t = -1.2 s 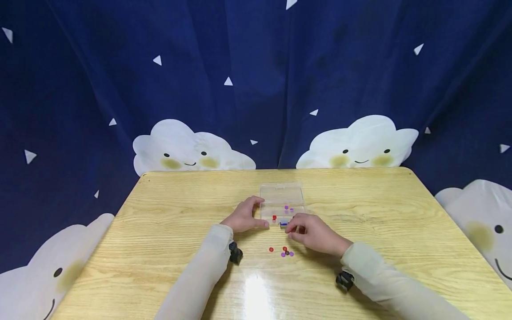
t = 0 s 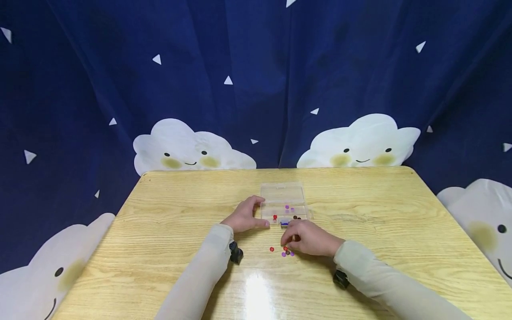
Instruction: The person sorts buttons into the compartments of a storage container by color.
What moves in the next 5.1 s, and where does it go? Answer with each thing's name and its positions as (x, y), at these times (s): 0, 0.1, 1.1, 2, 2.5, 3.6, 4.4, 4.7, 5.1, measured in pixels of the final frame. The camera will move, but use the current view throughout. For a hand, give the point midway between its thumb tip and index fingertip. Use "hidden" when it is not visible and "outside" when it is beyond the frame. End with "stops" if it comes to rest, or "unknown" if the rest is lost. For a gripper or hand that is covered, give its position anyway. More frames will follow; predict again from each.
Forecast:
small red button: (286, 248) (286, 248) (287, 248) (287, 248) (287, 245) (289, 233) (289, 222) (290, 217) (292, 215)
right hand: (286, 247) (286, 247) (288, 247) (290, 247) (290, 244) (290, 233) (292, 221) (293, 217) (295, 215)

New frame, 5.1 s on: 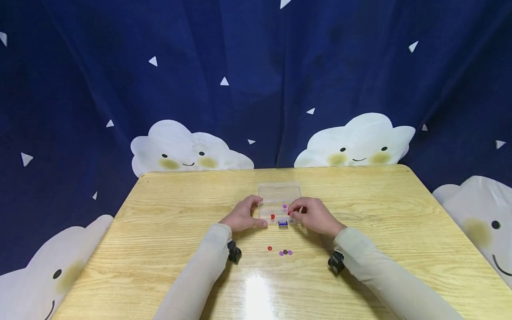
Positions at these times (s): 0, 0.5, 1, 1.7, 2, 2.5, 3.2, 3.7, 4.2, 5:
small red button: (290, 214) (287, 211) (281, 212) (274, 212) (275, 213) (275, 214) (274, 215) (274, 215) (273, 217) hidden
right hand: (292, 214) (289, 211) (284, 213) (278, 212) (279, 214) (278, 213) (278, 214) (278, 214) (278, 213) (285, 229)

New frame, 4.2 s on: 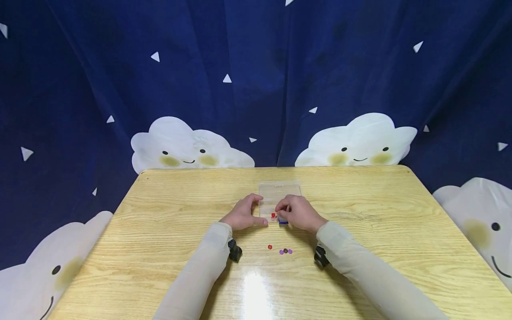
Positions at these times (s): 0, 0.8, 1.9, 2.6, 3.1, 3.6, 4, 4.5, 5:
small purple button: (290, 252) (290, 252) (290, 252) (290, 252) (290, 251) (292, 251) (292, 252) (291, 250) (293, 240)
right hand: (279, 212) (286, 229) (292, 250) (292, 251) (293, 251) (295, 253) (295, 253) (294, 249) (297, 239)

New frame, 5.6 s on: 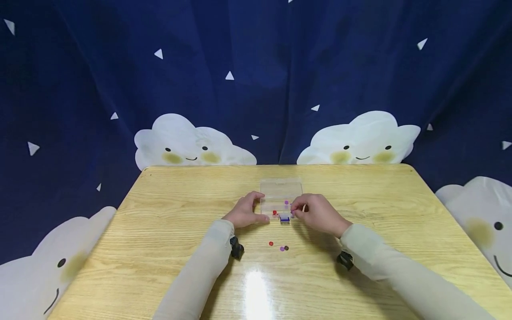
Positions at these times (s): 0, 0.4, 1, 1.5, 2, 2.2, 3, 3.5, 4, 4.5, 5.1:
small purple button: (292, 215) (287, 203) (287, 200) (287, 198) (287, 198) (286, 200) (286, 202) stops
right hand: (295, 212) (290, 203) (291, 200) (290, 198) (289, 198) (289, 200) (289, 202) (288, 202) (287, 202) (287, 201) (280, 210)

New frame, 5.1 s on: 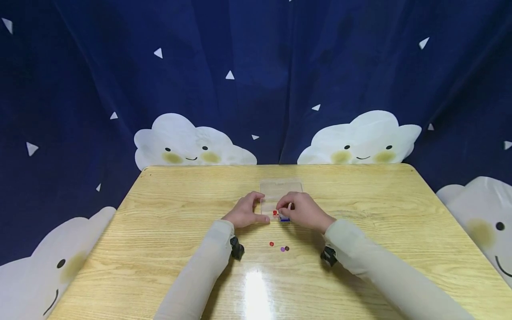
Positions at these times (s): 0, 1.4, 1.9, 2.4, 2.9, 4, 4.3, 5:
right hand: (280, 210) (275, 243) stops

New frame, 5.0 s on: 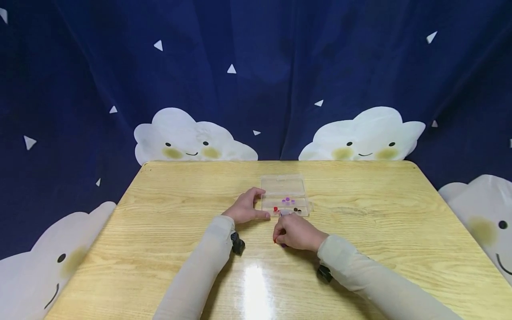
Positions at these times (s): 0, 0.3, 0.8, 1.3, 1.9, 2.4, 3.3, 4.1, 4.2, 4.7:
small red button: (275, 241) (275, 240) (278, 232) (281, 213) (288, 205) (287, 203) (281, 204) (278, 207) stops
right hand: (277, 241) (277, 241) (280, 233) (284, 213) (290, 205) (290, 203) (283, 204) stops

